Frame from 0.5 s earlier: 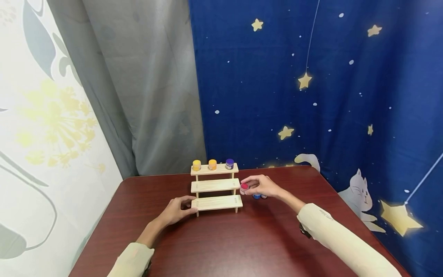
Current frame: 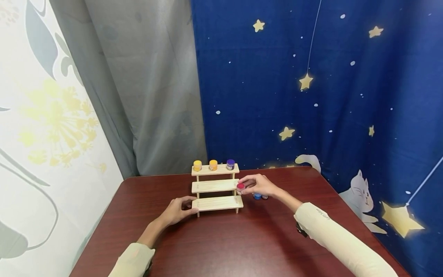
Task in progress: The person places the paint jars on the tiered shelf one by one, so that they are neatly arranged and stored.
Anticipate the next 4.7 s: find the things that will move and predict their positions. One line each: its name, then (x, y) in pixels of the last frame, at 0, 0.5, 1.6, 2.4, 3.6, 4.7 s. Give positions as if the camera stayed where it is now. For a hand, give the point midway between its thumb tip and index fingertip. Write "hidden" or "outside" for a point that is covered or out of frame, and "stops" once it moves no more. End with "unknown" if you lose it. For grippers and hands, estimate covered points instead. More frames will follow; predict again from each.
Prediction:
red paint jar: (240, 189) (234, 185) (209, 183) (200, 184) stops
right hand: (237, 188) (229, 185) (204, 184) (194, 185) (206, 185) (231, 184)

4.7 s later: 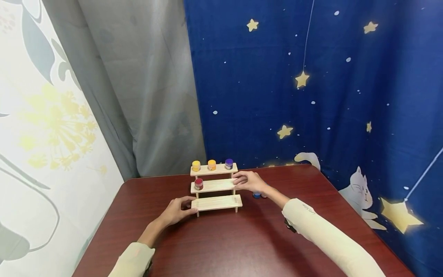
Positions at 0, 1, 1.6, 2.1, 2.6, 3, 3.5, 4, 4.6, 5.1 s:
dark blue paint jar: (264, 192) (264, 192) (264, 192) (265, 193) (265, 198) (264, 199) (264, 200) (261, 193) (248, 187) (236, 183)
right hand: (230, 184) (252, 186) (261, 187) (261, 190) (261, 196) (261, 200) (261, 199) (257, 193) (245, 187) (233, 183)

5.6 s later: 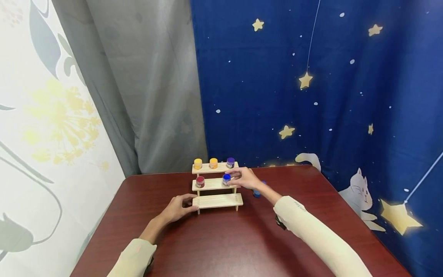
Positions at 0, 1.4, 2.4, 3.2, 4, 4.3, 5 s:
dark blue paint jar: (227, 179) (217, 180) stops
right hand: (222, 179) (214, 181) (231, 180) (247, 184) (255, 188) (255, 189) (252, 195)

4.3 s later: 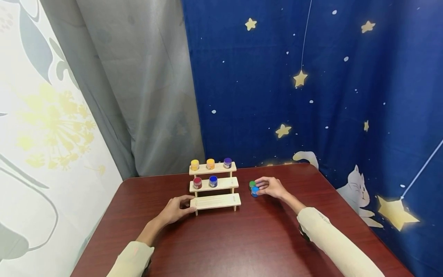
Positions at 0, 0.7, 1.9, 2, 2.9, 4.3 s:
light blue paint jar: (255, 192) (253, 196) (252, 189) (250, 188) (237, 179) (229, 179)
right hand: (252, 188) (249, 194) (248, 189) (247, 187) (233, 179) (233, 180)

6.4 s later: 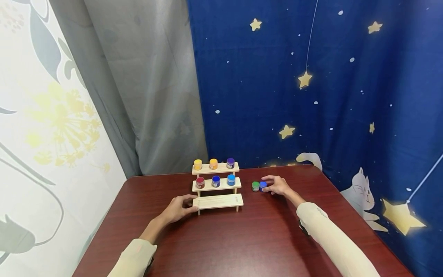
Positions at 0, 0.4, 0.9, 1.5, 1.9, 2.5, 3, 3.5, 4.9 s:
periwinkle blue paint jar: (263, 186) (263, 187) (264, 189) (259, 191) (253, 193) (241, 195) (230, 196) (219, 197) (210, 199)
right hand: (259, 185) (259, 187) (259, 190) (255, 191) (249, 193) (236, 195) (225, 195) (214, 197) (206, 200)

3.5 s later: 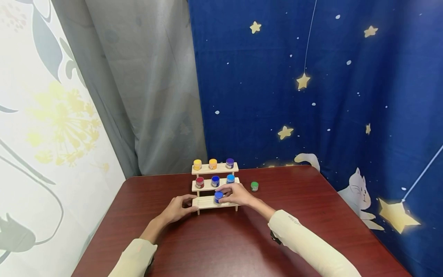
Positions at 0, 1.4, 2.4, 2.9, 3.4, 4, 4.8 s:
periwinkle blue paint jar: (219, 197) (210, 199) stops
right hand: (213, 197) (206, 200) (227, 198) (235, 195) (243, 191) (251, 185) (250, 186)

